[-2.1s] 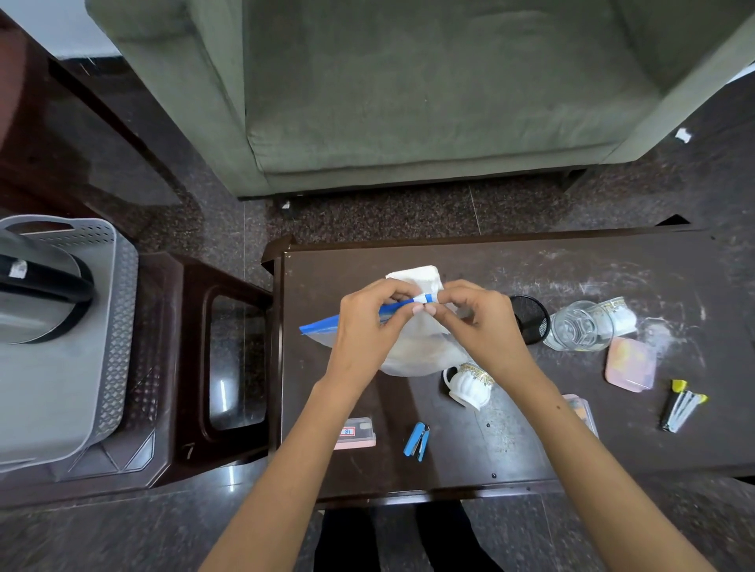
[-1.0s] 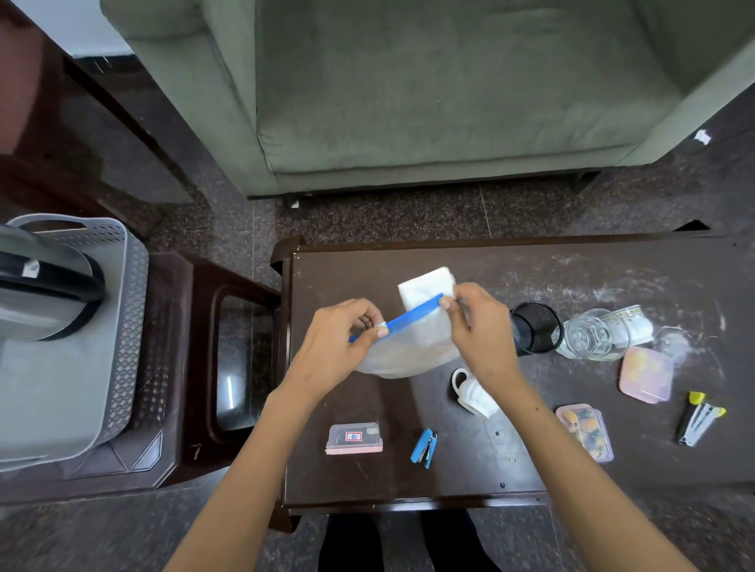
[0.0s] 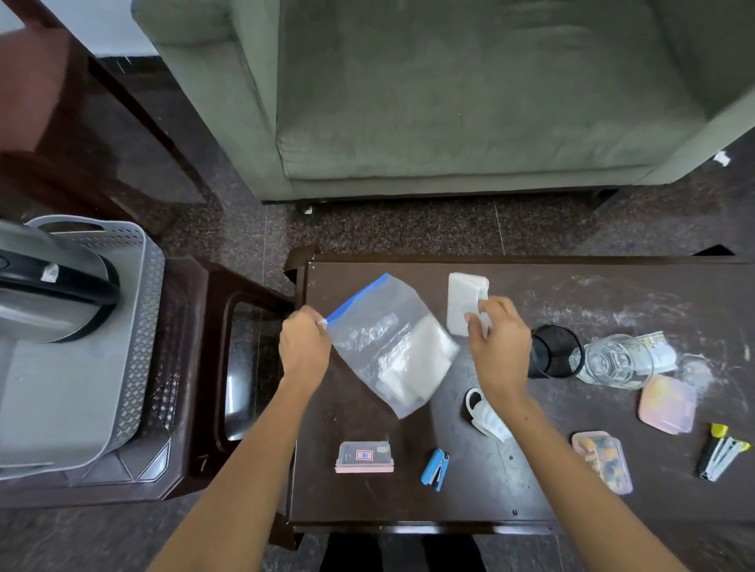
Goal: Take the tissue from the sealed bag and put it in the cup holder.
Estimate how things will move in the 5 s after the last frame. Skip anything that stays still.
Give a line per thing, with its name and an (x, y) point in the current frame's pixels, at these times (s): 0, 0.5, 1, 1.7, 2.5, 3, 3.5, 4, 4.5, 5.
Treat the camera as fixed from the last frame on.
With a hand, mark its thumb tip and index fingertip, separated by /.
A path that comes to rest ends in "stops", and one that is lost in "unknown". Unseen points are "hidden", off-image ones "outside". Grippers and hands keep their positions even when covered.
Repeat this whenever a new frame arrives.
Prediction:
white tissue: (467, 303) (431, 366) (431, 407) (438, 431) (441, 415) (497, 393) (606, 361) (592, 355) (562, 347) (557, 347)
left hand: (314, 325)/(320, 326) (418, 371)/(422, 362) (419, 393)/(428, 406) (397, 405)/(407, 390) (411, 404)/(423, 394) (439, 372)/(455, 366) (550, 349)/(546, 344) (542, 351)/(543, 342) (530, 342)/(539, 344) (529, 351)/(541, 353)
right hand: (472, 315)/(476, 312) (442, 373)/(434, 368) (431, 384)/(438, 371) (467, 404)/(446, 394) (470, 412)/(463, 399) (518, 401)/(509, 384) (610, 364)/(613, 361) (630, 370)/(604, 350) (594, 351)/(564, 342) (590, 348)/(575, 329)

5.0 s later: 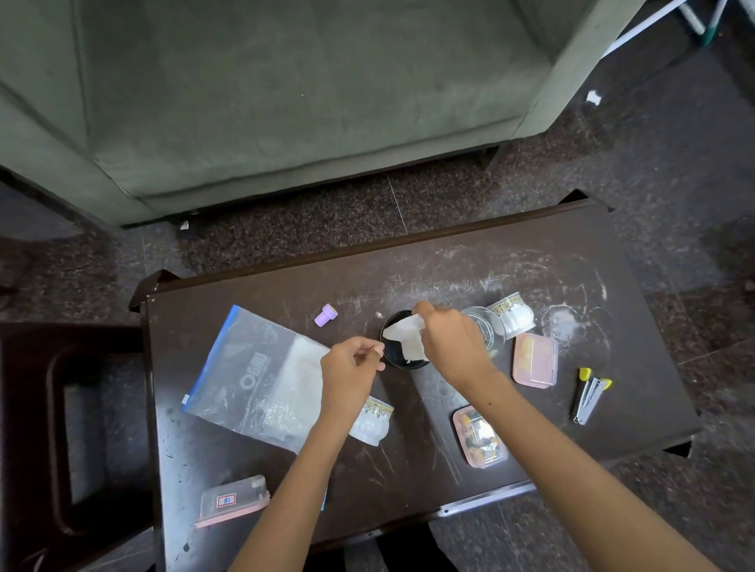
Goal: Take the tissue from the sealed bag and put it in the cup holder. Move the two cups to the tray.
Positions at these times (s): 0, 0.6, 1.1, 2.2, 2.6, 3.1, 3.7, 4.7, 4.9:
white cup with gold trim: (372, 421) (372, 421) (362, 418) (495, 395) (501, 374) (506, 376) (399, 459) outside outside
white cup with gold trim: (511, 315) (511, 315) (511, 315) (511, 315) (505, 316) (528, 313) (473, 406) outside outside
left hand: (376, 348)/(385, 349) (323, 412)/(333, 409) (304, 465)/(315, 463) (496, 388)/(492, 397) (501, 365)/(500, 378) (506, 368)/(505, 375) (379, 457)/(387, 465) outside outside
right hand: (437, 331)/(423, 313) (391, 400)/(377, 389) (357, 444)/(371, 388) (551, 396)/(527, 368) (522, 325)/(503, 287) (545, 320)/(531, 321) (501, 447)/(477, 438) outside outside

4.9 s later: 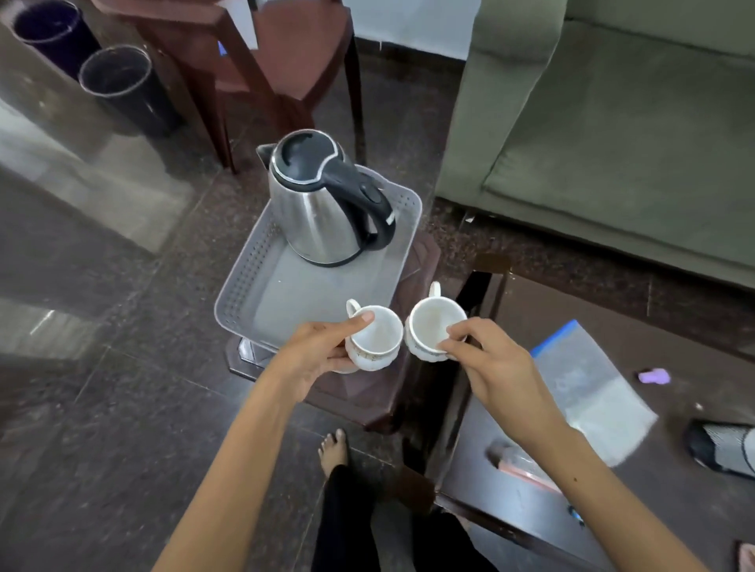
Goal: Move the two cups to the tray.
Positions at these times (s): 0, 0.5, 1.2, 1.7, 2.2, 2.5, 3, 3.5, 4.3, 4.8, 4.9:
white cup with gold trim: (375, 336) (312, 306) (302, 305) (291, 297) (286, 290) (286, 287) (286, 284) (286, 285) (285, 285) (274, 280) (274, 280)
white cup with gold trim: (435, 328) (350, 299) (343, 306) (338, 305) (324, 301) (323, 299) (321, 297) stops
left hand: (368, 315)/(369, 333) (300, 277)/(293, 292) (306, 297)/(295, 283) (299, 298)/(269, 272) (288, 292)/(263, 259) (288, 289)/(264, 258) (288, 286)/(265, 257) (288, 286)/(265, 258) (287, 288)/(268, 263) (308, 295)/(300, 275) (332, 307)/(327, 288)
right hand: (466, 361)/(444, 342) (371, 335)/(348, 307) (348, 326)/(345, 311) (319, 316)/(348, 284) (302, 312)/(334, 282) (296, 310)/(332, 282) (294, 306)/(330, 280) (294, 302)/(330, 276) (293, 301)/(332, 274) (332, 295)/(355, 284) (358, 304)/(375, 293)

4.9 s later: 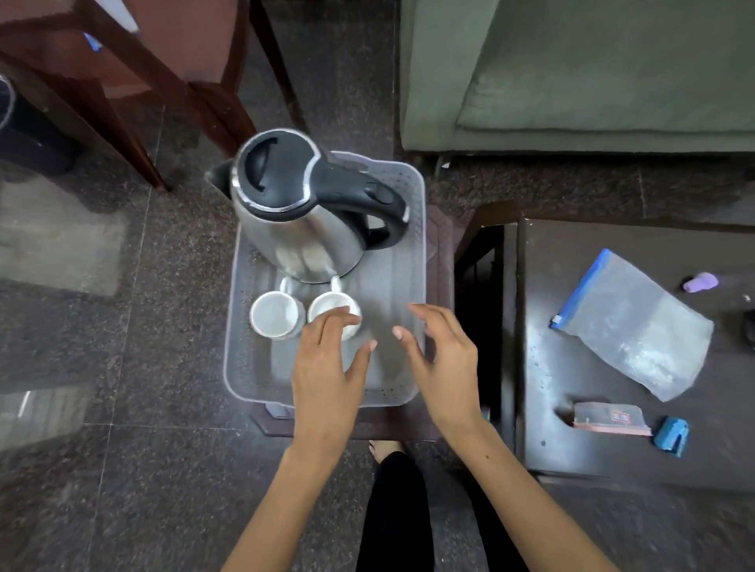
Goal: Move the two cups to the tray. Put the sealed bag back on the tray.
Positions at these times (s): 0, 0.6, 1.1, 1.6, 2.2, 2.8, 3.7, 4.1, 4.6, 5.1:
clear zip bag with blue seal: (635, 324) (635, 324) (641, 314) (654, 293) (637, 327) (640, 345) (537, 269) (421, 249) (412, 249) (405, 245)
left hand: (370, 341)/(356, 321) (660, 376)/(659, 361) (659, 350)/(645, 351) (668, 312)/(685, 309) (635, 323)/(602, 284) (624, 323)/(624, 317) (487, 306)/(483, 282) (396, 307)/(392, 282) (464, 306)/(429, 270) (415, 310)/(417, 274)
right hand: (399, 327)/(411, 306) (690, 369)/(688, 353) (645, 362)/(642, 357) (695, 331)/(686, 321) (712, 338)/(699, 306) (700, 342)/(720, 324) (563, 278)/(549, 234) (438, 253)/(424, 206) (425, 266)/(414, 244) (409, 209)/(406, 214)

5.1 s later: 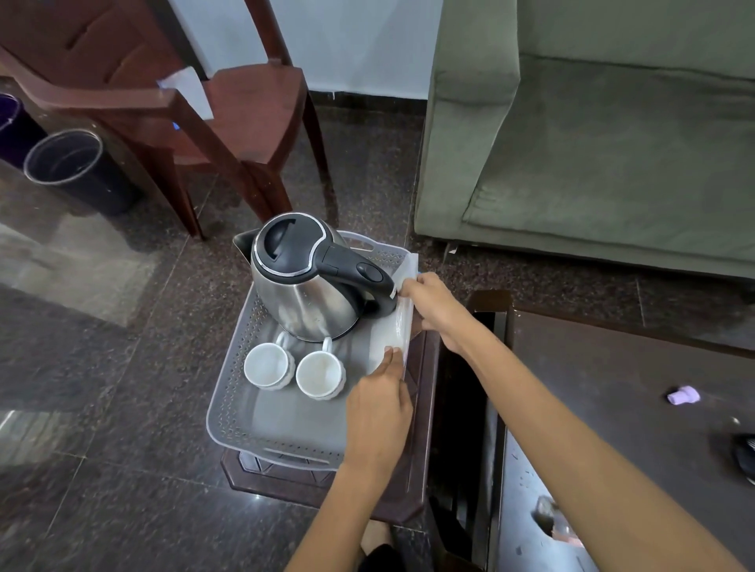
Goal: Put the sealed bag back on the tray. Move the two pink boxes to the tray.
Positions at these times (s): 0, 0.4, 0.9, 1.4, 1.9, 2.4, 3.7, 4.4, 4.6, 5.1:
small box with pink lid: (564, 528) (564, 528) (564, 528) (564, 528) (564, 528) (564, 528) (685, 542) (467, 455) (364, 441) (260, 408)
small pink-lidded box with colorful contents: outside outside outside outside outside outside outside (584, 474) (452, 439) (336, 424)
left hand: (391, 378)/(399, 346) (389, 376)/(396, 349) (390, 360)/(396, 339) (393, 351)/(395, 333) (480, 390)/(476, 366) (585, 535)/(584, 511) outside (484, 460)/(487, 450) (354, 450)/(359, 442) (218, 398)/(227, 398)
right hand: (398, 288)/(398, 291) (409, 286)/(416, 292) (419, 283)/(415, 280) (421, 282)/(419, 283) (530, 358)/(522, 358) outside/(623, 516) outside (632, 508)/(601, 470) (480, 463)/(471, 445) (342, 411)/(349, 416)

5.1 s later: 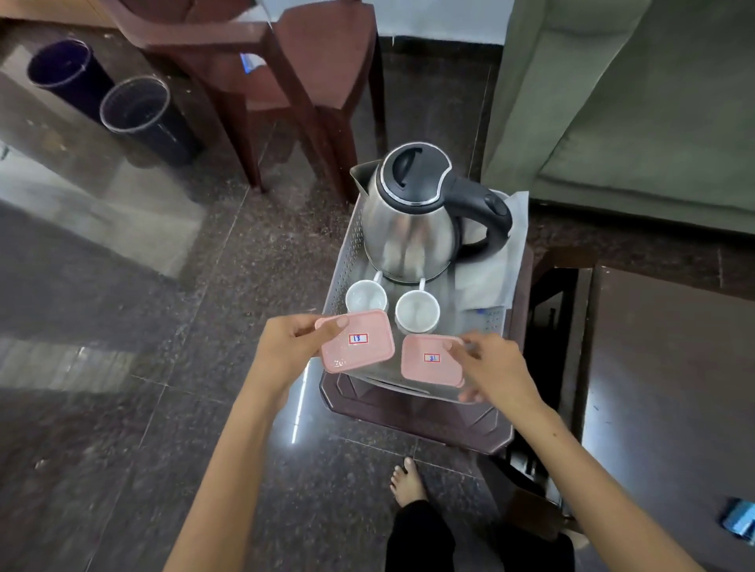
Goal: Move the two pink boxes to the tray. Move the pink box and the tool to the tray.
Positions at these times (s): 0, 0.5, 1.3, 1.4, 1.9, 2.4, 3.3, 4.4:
small box with pink lid: (356, 341) (373, 351) (374, 351) (373, 352) (369, 351) (365, 349) hidden hidden
small pink-lidded box with colorful contents: (432, 360) (407, 369) (429, 359) (429, 360) (423, 362) (423, 361) hidden hidden
left hand: (343, 320)/(348, 322) (361, 325)/(362, 325) (394, 375)/(380, 379) (394, 373)/(377, 383) (383, 368)/(365, 391) (387, 365)/(379, 370) outside outside
right hand: (448, 344)/(452, 350) (389, 344)/(396, 356) (443, 356)/(445, 339) (442, 357)/(444, 338) (435, 360)/(436, 339) (438, 357)/(447, 337) outside outside

